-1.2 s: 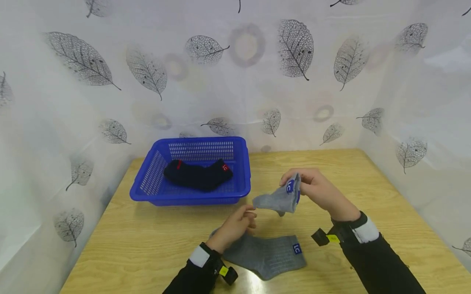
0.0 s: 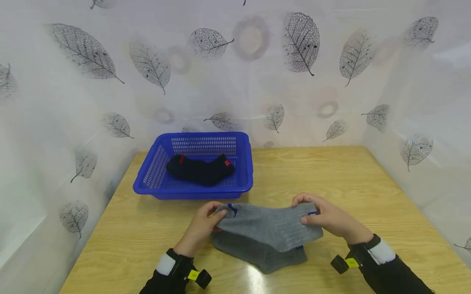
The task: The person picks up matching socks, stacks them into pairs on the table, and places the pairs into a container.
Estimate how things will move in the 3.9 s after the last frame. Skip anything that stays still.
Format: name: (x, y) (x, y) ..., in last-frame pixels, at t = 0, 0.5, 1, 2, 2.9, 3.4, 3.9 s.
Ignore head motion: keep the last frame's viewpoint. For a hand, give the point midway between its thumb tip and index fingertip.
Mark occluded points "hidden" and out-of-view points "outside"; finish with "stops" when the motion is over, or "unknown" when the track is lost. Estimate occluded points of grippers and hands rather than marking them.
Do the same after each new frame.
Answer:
gray sock with blue logo: (269, 225) (262, 244) (261, 245) (260, 245) (205, 167) (200, 157) (202, 167)
gray sock with blue logo: (261, 256) (261, 256) (261, 256) (251, 266) (196, 185) (193, 170) (194, 176)
left hand: (225, 210) (222, 222) (222, 225) (218, 230) (156, 158) (164, 150) (171, 158)
right hand: (298, 214) (287, 235) (287, 237) (291, 236) (239, 152) (226, 148) (223, 157)

